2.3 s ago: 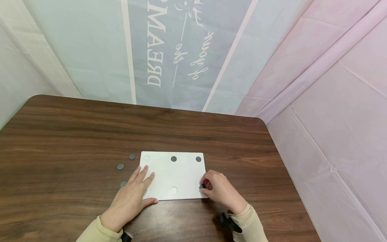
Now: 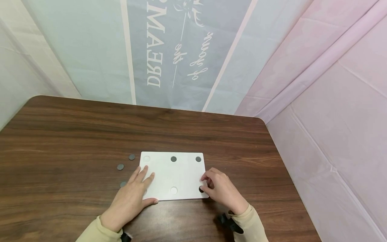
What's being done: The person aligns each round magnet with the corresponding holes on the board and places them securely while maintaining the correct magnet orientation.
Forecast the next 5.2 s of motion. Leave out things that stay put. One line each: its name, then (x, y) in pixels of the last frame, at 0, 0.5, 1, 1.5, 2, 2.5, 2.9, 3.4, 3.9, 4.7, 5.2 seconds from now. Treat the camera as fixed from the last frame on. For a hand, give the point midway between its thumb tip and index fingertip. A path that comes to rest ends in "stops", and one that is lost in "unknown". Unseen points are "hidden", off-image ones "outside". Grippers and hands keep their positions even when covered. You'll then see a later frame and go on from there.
left hand: (157, 190) (156, 190) (157, 190) (157, 190) (157, 190) (157, 190) (157, 190) (157, 186) (149, 175) (133, 166) (131, 165)

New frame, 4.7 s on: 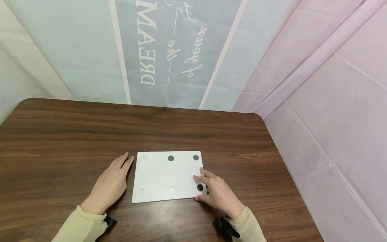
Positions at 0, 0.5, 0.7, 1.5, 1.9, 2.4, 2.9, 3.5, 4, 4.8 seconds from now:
left hand: (128, 167) (126, 166) (127, 165) (131, 165) (131, 166) (131, 166) (133, 163) (137, 162) (142, 162) (146, 160)

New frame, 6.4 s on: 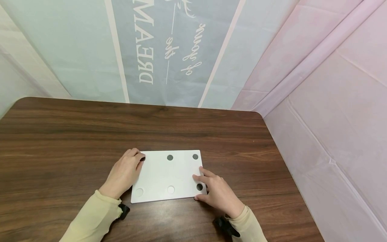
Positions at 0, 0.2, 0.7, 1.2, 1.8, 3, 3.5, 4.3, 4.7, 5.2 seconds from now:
round dark gray magnet: hidden hidden hidden hidden hidden (118, 167) (122, 171) (132, 179) (136, 184) (138, 187)
left hand: (144, 161) (140, 162) (135, 164) (126, 170) (121, 170) (119, 171) (123, 173) (135, 183) (138, 188) (141, 191)

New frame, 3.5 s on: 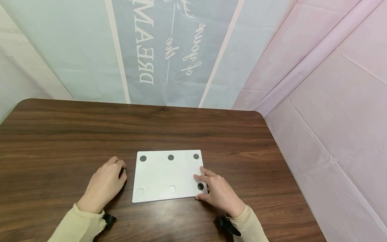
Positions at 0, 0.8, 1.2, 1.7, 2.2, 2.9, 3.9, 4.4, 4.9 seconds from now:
round dark gray magnet: (123, 171) (133, 179) (137, 183) (139, 187) (140, 190) stops
left hand: (124, 173) (136, 183) (139, 188) (142, 191) (143, 193) (143, 193) (143, 194) (139, 189) (131, 185)

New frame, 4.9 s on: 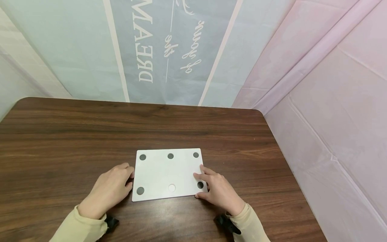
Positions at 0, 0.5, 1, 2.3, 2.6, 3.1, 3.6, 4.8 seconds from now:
round dark gray magnet: hidden hidden hidden (124, 181) (126, 180) (129, 177) (137, 175) (154, 180)
left hand: (130, 184) (125, 184) (123, 185) (125, 185) (127, 185) (131, 181) (138, 179) (154, 184)

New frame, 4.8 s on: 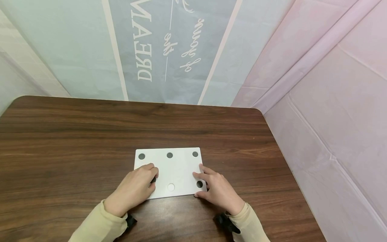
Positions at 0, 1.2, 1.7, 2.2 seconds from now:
left hand: (154, 184) (167, 187) (171, 188) unknown

